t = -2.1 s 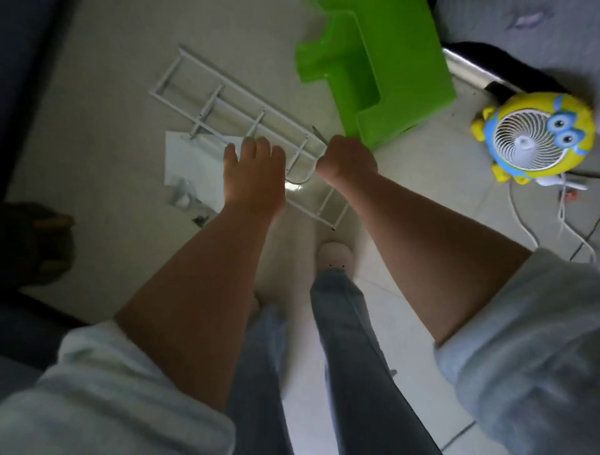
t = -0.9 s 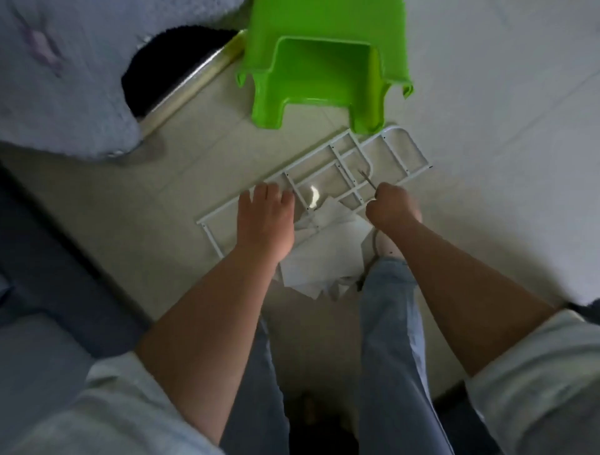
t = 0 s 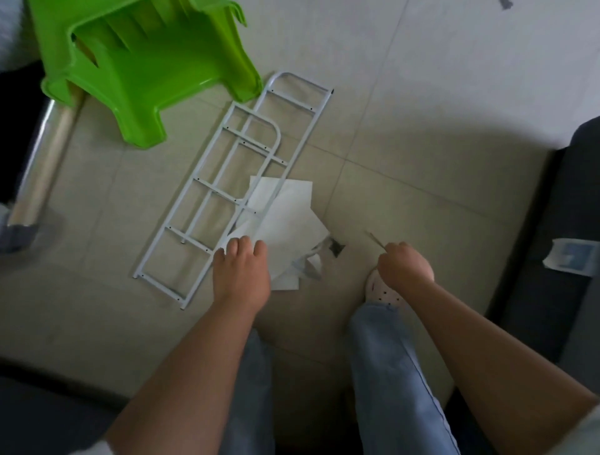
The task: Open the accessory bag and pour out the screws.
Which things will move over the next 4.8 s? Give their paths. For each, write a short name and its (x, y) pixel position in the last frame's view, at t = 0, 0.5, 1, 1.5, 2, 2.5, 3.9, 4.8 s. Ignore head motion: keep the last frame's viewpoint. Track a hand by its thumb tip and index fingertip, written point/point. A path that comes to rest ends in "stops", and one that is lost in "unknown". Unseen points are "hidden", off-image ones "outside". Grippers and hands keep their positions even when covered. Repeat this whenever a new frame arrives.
pair of small clear-handled screwdrivers: (381, 244) (383, 204) (365, 173) (365, 181) (368, 188) stops
clear plastic zip bag: (319, 258) (319, 258) (319, 258) (319, 258) (319, 258) (350, 166) (350, 192) (337, 185)
bunch of black screws: (336, 248) (336, 248) (336, 248) (336, 248) (339, 222) (342, 191) (340, 207) (329, 207)
left hand: (259, 259)/(258, 245) (290, 206)/(289, 192) (289, 190)/(288, 172) (285, 198)/(285, 179) (283, 198)/(287, 185) (338, 151)/(334, 163) (350, 186)/(342, 185) (338, 159)/(335, 167)
right hand: (390, 253)/(387, 253) (393, 208)/(390, 204) (370, 183)/(373, 180) (353, 208)/(356, 191) (318, 259)/(304, 245) (361, 155)/(364, 165) (356, 165)/(356, 174) (346, 167)/(346, 182)

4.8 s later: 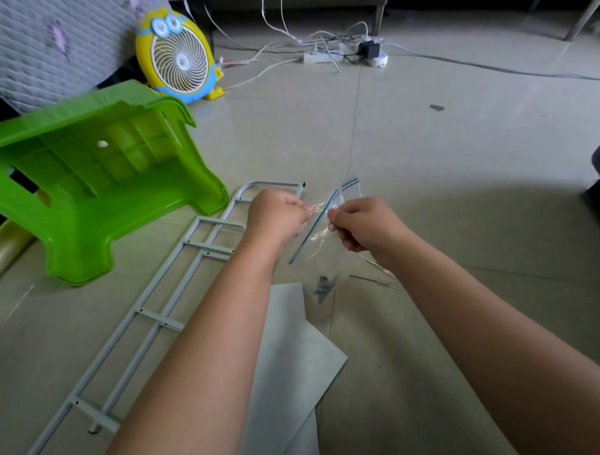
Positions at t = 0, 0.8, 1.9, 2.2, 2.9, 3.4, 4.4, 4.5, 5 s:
clear plastic zip bag: (323, 242) (345, 241) (340, 260) (327, 263) (323, 280) (313, 275) (314, 286) (311, 288) (325, 308)
bunch of black screws: (323, 288) (353, 264) (341, 296) (331, 308) (307, 337) (296, 325) (301, 331) (293, 332) (312, 348)
left hand: (314, 206)/(310, 211) (314, 224)/(315, 233) (319, 249)/(323, 255) (314, 254)/(325, 255) (319, 248)/(325, 254) (310, 248)/(318, 253) (319, 255)/(315, 264) (324, 256)/(317, 269) (310, 255)/(303, 264)
right hand: (329, 212)/(334, 230) (351, 231)/(344, 243) (349, 252)/(339, 258) (330, 252)/(333, 261) (333, 257)/(333, 247) (326, 249)/(326, 255) (332, 259)/(348, 262) (336, 264)/(351, 267) (361, 302)/(369, 305)

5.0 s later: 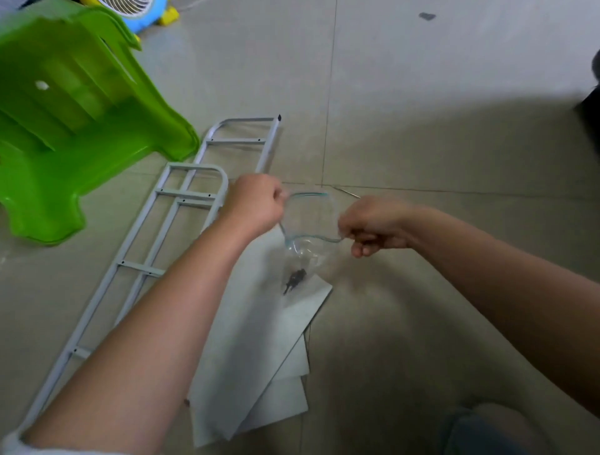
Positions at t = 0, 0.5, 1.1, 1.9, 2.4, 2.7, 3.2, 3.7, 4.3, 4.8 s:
clear plastic zip bag: (307, 242) (324, 225) (340, 202) (332, 195) (337, 199) (333, 205) (324, 198) (314, 192) (311, 184) (303, 166)
bunch of black screws: (294, 280) (322, 250) (347, 245) (367, 217) (366, 223) (357, 227) (333, 221) (324, 215) (312, 216) (312, 218)
left hand: (284, 186)/(279, 198) (280, 202)/(280, 195) (297, 211)/(313, 195) (274, 187)/(288, 189) (305, 210)/(310, 216) (302, 210)/(308, 216) (302, 213)/(306, 223) (311, 219)/(313, 227) (305, 218)/(305, 225) (266, 189)/(268, 189)
right hand: (341, 231)/(347, 231) (362, 206)/(367, 206) (375, 186)/(372, 178) (377, 201)/(372, 193) (372, 186)/(370, 171) (371, 228)/(369, 225) (360, 167)/(360, 175) (334, 159)/(334, 167) (332, 140)/(336, 147) (333, 106)/(327, 111)

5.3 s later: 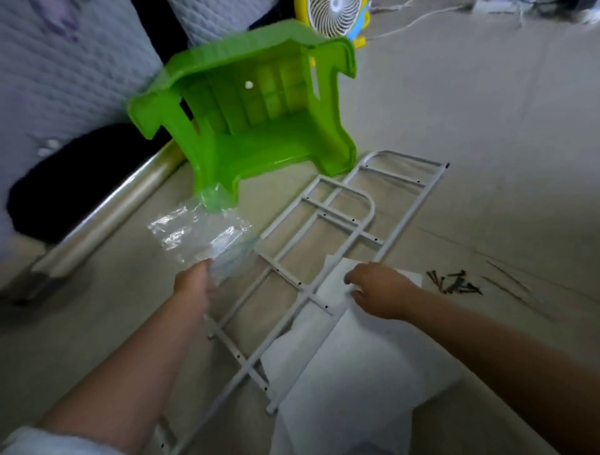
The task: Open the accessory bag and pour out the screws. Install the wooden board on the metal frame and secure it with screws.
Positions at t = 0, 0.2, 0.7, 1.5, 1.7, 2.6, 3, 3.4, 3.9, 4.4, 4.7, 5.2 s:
clear plastic zip bag: (204, 235) (204, 270) (134, 266) (153, 253) stops
white wooden board: (361, 375) (361, 375) (361, 375) (361, 375) (345, 384) (294, 413) (294, 413) (294, 413) (294, 413) (278, 423) (306, 390) (334, 402)
stack of white wooden boards: (361, 324) (361, 324) (361, 324) (361, 324) (361, 324) (385, 299) (367, 348) (355, 350) (356, 346) (342, 353) (357, 319) (353, 307)
left hand: (213, 260)/(212, 267) (182, 290)/(186, 286) (146, 292)/(131, 297) (316, 287)/(308, 277) (374, 302)/(378, 273) (366, 308)/(366, 281) (365, 309)/(364, 298) (352, 310)/(354, 296) (337, 321)/(331, 310) (300, 439)/(294, 373) (331, 340)/(302, 307) (321, 344)/(293, 358)
right hand: (349, 286)/(342, 274) (291, 296)/(283, 271) (254, 328)/(258, 295) (380, 305)/(376, 298) (430, 329)/(438, 324) (424, 308)/(411, 290) (416, 356)/(391, 340) (424, 333)/(417, 321) (400, 321)/(400, 303) (390, 337)/(390, 322) (393, 342)/(399, 341) (373, 368)/(385, 355)

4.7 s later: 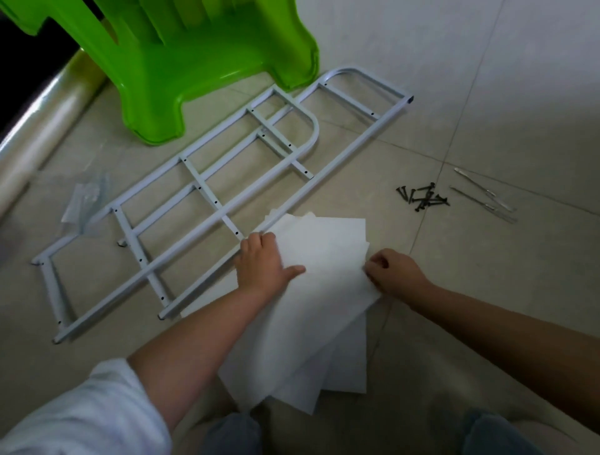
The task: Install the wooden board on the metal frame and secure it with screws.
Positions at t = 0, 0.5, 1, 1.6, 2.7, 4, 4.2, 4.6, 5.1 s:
white metal ladder frame: (186, 200) (186, 200) (186, 200) (186, 200) (186, 200) (176, 195) (178, 181) (205, 172) (218, 170)
white metal ladder frame: (272, 169) (272, 169) (272, 169) (272, 169) (272, 169) (257, 168) (271, 153) (333, 123) (353, 121)
white wooden board: (281, 314) (308, 322) (354, 311) (378, 185) outside (571, 197) stops
stack of white wooden boards: (328, 239) (322, 228) (362, 206) (388, 110) (567, 245) (537, 194) stops
left hand: (304, 266)/(272, 238) (295, 271)/(267, 289) (342, 268)/(309, 263) (341, 186)/(286, 142) (570, 220)/(556, 216) (196, 221)/(195, 222) (205, 211)/(195, 216) (229, 186)/(219, 200) (229, 184)/(216, 192)
right hand: (366, 260)/(372, 259) (347, 286)/(358, 274) (385, 247)/(390, 248) (418, 156)/(447, 124) outside (296, 234)/(292, 224) (333, 218)/(319, 211) (362, 180)/(352, 169) (372, 222)/(369, 202)

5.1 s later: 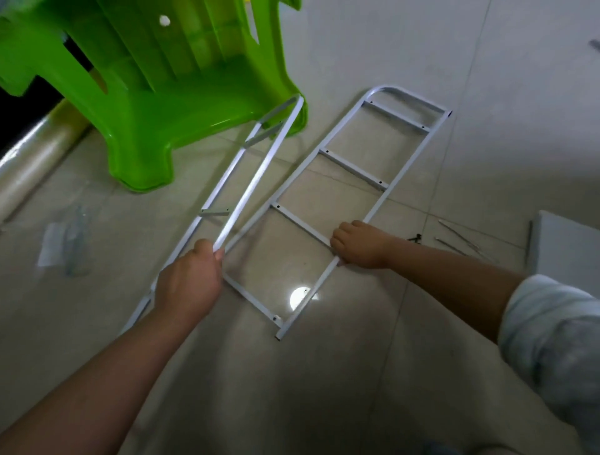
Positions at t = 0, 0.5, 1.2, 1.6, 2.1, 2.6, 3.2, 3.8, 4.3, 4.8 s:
white metal ladder frame: (206, 230) (268, 210) (248, 263) (247, 259) (272, 247) (321, 137) (215, 131) (229, 157) stops
white metal ladder frame: (343, 182) (503, 146) (528, 149) stops
white wooden board: (569, 251) (569, 251) (569, 251) (569, 251) (569, 251) (569, 251) (569, 251) (569, 251) outside (588, 315)
left hand: (217, 243)/(204, 249) (275, 226)/(259, 232) (242, 281)/(232, 277) (168, 300)/(163, 287) (196, 293)/(187, 293) (239, 224)/(232, 230) (198, 231)/(192, 233) (278, 241)/(284, 227) (454, 265)/(448, 254) (551, 350)/(511, 323)
right hand: (362, 271)/(358, 252) (459, 175)/(448, 158) (339, 210)/(330, 208) (289, 272)/(308, 264) (320, 246)/(331, 240) (390, 134)/(396, 118) (294, 177)/(292, 145) (384, 219)/(378, 195) outside outside

